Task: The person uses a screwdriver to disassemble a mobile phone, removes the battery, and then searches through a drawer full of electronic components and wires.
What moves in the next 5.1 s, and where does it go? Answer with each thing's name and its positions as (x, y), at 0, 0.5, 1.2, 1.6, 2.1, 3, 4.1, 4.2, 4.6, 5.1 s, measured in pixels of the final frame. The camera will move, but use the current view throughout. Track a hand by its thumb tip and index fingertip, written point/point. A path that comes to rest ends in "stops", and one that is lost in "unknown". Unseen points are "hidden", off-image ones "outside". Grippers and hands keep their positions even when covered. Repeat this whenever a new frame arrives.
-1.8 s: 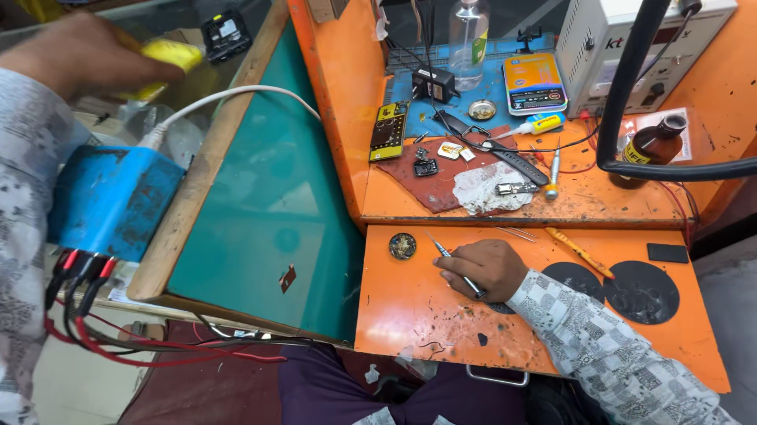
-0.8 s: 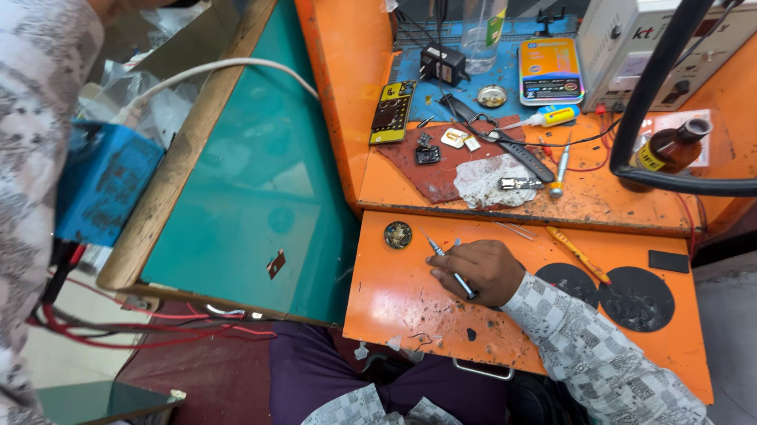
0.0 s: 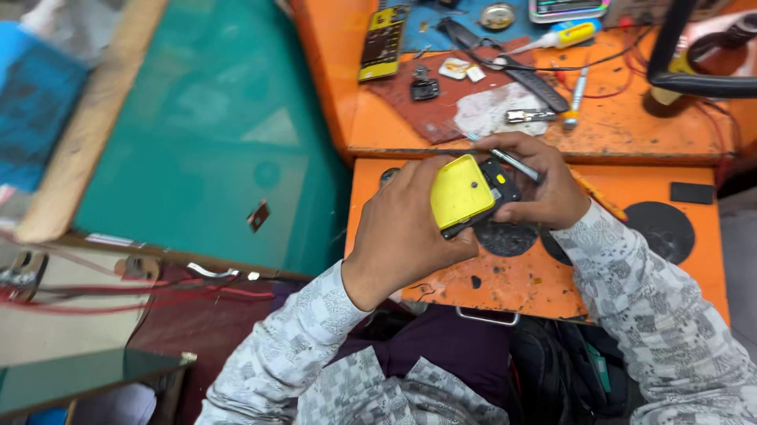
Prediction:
yellow phone back cover: (460, 191) (455, 188) (512, 218) (507, 222) (501, 225) (506, 225) (495, 213) (496, 214) (491, 220) (486, 217)
black phone body: (497, 189) (537, 144) (529, 129) (528, 135) (525, 136) (470, 205) (465, 177) stops
silver screwdriver with black cap: (509, 159) (594, 112) (578, 102) (578, 110) (575, 110) (466, 176) (544, 157) (546, 160) (543, 165) (540, 166)
left hand: (470, 235)/(453, 157) (485, 214)/(458, 151) (514, 228)/(510, 188) (501, 217)/(515, 205) (501, 224)/(516, 214) (506, 228)/(512, 202) (477, 215)/(476, 186) (478, 216)/(475, 183) (480, 221)/(475, 198) (481, 216)/(484, 199)
right hand: (504, 216)/(483, 138) (546, 167)/(574, 97) (542, 149)/(569, 92) (538, 153)/(567, 94) (532, 165)/(562, 94) (487, 228)/(469, 190) (515, 200)/(517, 174) (510, 202)/(517, 173) (504, 204)/(513, 175) (508, 202)/(512, 179)

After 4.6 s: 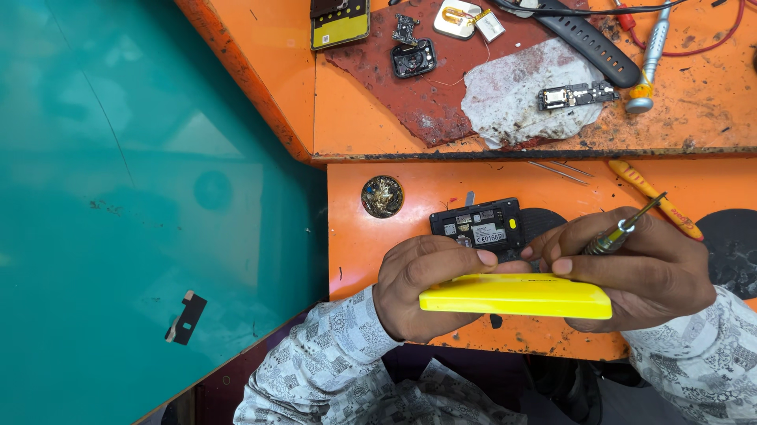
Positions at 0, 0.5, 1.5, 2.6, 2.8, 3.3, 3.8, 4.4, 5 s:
yellow phone back cover: (516, 296) (508, 287) (516, 296) (518, 290) (517, 279) (513, 276) (511, 286) (453, 235) (499, 218)
black phone body: (477, 229) (477, 229) (477, 229) (477, 229) (477, 229) (477, 229) (474, 232) (486, 210) (599, 118)
silver screwdriver with black cap: (613, 237) (606, 236) (605, 229) (603, 224) (600, 218) (615, 186) hidden hidden (691, 174)
left hand: (499, 291)/(494, 281) (501, 282)/(506, 279) (504, 304)/(493, 314) (503, 316)/(475, 317) (524, 303)/(463, 294) (515, 298)/(466, 296) (474, 312)/(464, 320) (479, 255)/(408, 259) (509, 261)/(482, 184)
right hand: (538, 288)/(557, 251) (546, 292)/(556, 253) (556, 299)/(557, 251) (556, 293)/(557, 247) (558, 281)/(558, 241) (583, 212)/(657, 144) (489, 266)/(470, 202) (498, 246)/(489, 171) (580, 164)/(688, 75)

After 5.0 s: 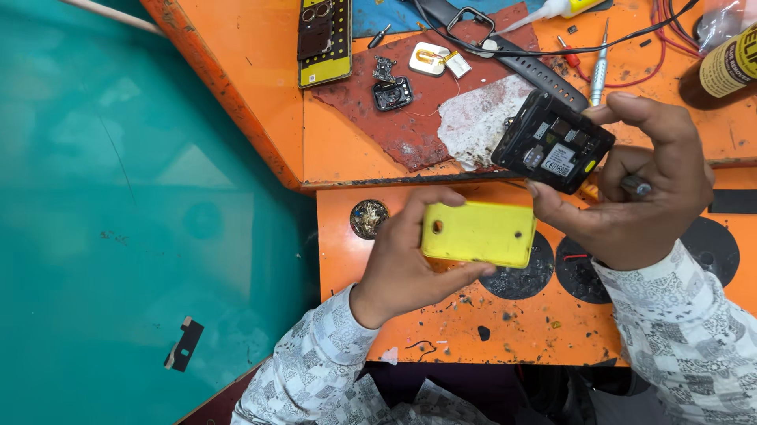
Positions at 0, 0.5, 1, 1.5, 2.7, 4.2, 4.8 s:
yellow phone back cover: (478, 234) (499, 264) (491, 259) stops
black phone body: (552, 142) (556, 240) (541, 222) (470, 229) (473, 252) (471, 236) (433, 236)
silver screwdriver with black cap: (636, 187) (598, 314) (595, 296) (563, 278) (580, 265) (565, 205) (544, 203)
left hand: (490, 273)/(460, 204) (502, 284)/(481, 226) (496, 267)/(467, 209) (466, 249)/(471, 229) (474, 262)/(477, 226) (469, 252)/(443, 203) (422, 241)/(434, 219)
right hand: (544, 182)/(621, 104) (541, 254)/(598, 279) (536, 238)/(586, 248) (486, 253)/(526, 231) (511, 235)/(537, 205) (523, 214)/(489, 209) (569, 206)/(559, 152)

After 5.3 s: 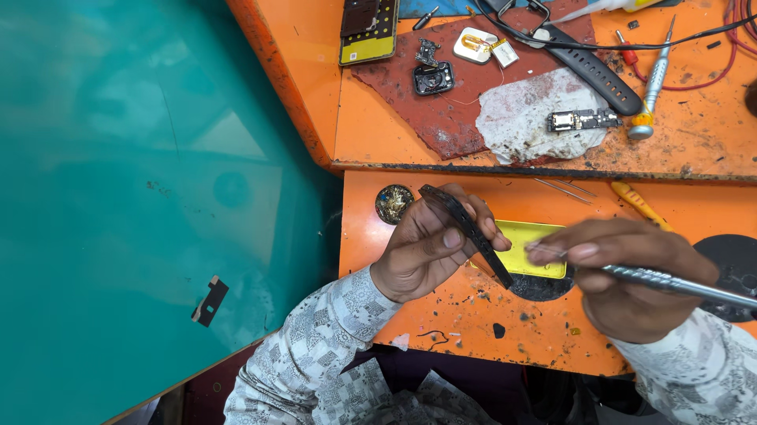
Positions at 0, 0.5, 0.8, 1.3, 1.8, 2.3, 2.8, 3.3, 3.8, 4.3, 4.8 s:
black phone body: (468, 233) (477, 233) (476, 232) (474, 231) (472, 231) (469, 234) (468, 237) (457, 227) (462, 227) (474, 247) (467, 232)
silver screwdriver with black cap: (656, 280) (632, 291) (622, 290) (621, 296) (616, 304) (644, 305) (617, 271) (634, 244) (579, 213) (532, 263) (609, 253)
left hand: (455, 238)/(466, 220) (466, 239)/(476, 219) (467, 241)/(479, 224) (467, 239)/(482, 222) (462, 240)/(474, 224) (457, 238)/(465, 219) (455, 236)/(467, 205) (438, 200)/(496, 190) (437, 195)/(511, 193) (460, 208)/(510, 243) (452, 198)/(518, 203)
right hand: (577, 268)/(588, 249) (531, 274)/(545, 255) (528, 270)/(544, 255) (527, 270)/(541, 258) (519, 276)/(533, 260) (559, 282)/(575, 260) (594, 262)/(583, 232) (593, 243)/(594, 212) (574, 215)/(588, 182) (504, 235)/(512, 211) (562, 225)/(566, 195)

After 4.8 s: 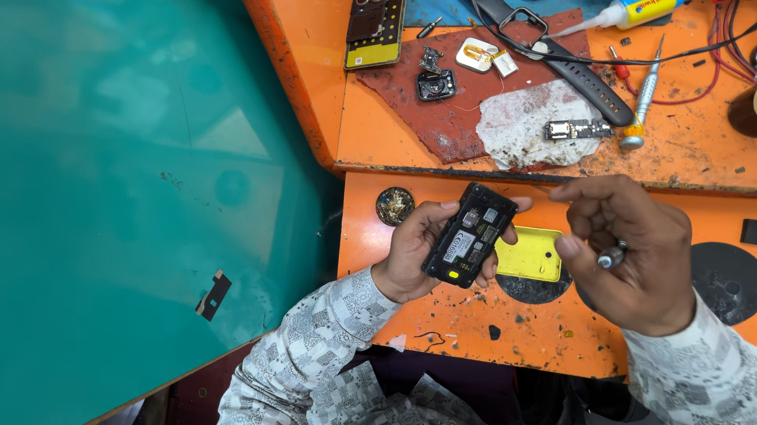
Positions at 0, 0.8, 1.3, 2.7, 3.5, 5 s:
yellow phone back cover: (525, 254) (525, 254) (525, 254) (513, 221) (492, 225) (492, 225)
black phone body: (468, 235) (471, 239) (465, 233) (412, 290) (415, 301) (346, 356)
silver screwdriver with black cap: (612, 255) (570, 224) (578, 211) (710, 129) (710, 129) hidden
wooden drawer with metal handle: hidden hidden hidden (498, 395) (498, 395) (525, 410)
left hand: (454, 201)/(518, 207) (460, 214)/(508, 184) (455, 210)/(496, 178) (412, 286)/(434, 230) (410, 296)/(435, 244) (321, 356)/(361, 302)
right hand: (563, 228)/(567, 199) (547, 219)/(564, 210) (560, 209)/(583, 190) (526, 233)/(544, 180) (541, 391)/(570, 398) outside/(482, 422)

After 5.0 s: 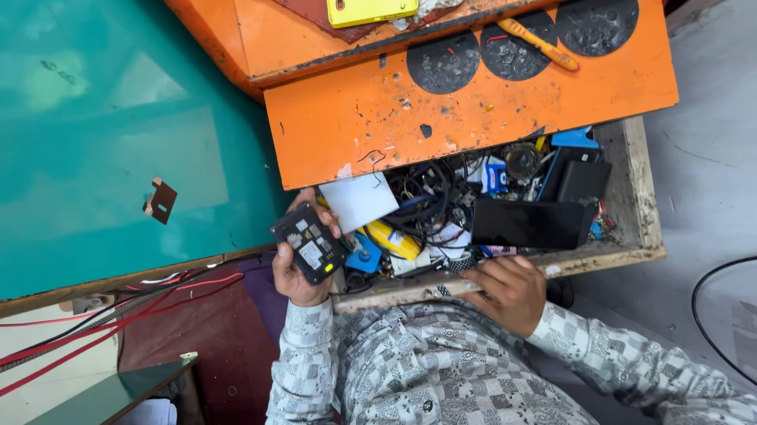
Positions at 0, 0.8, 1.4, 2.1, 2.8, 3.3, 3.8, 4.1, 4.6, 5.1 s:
black phone body: (310, 243) (344, 257) (307, 292) (339, 291) (346, 286) (344, 275) stops
wooden drawer with metal handle: (485, 218) (465, 216) stops
folded white paper: (358, 199) (377, 213) (368, 259) (384, 277) (465, 260) (465, 260) (465, 260) (465, 260) (469, 239) (501, 194)
yellow plastic tool case: (392, 238) (392, 238) (343, 221) (371, 244) outside outside (253, 12) hidden hidden hidden
left hand: (281, 245)/(308, 193) (337, 258)/(343, 210) (293, 296)/(307, 244) (345, 299)/(355, 251) (343, 288)/(355, 239) (341, 276)/(349, 231) stops
right hand: (460, 295)/(467, 272) (438, 305)/(450, 268) (419, 264)/(417, 247) (413, 274)/(409, 251) outside (222, 4)/outside unknown

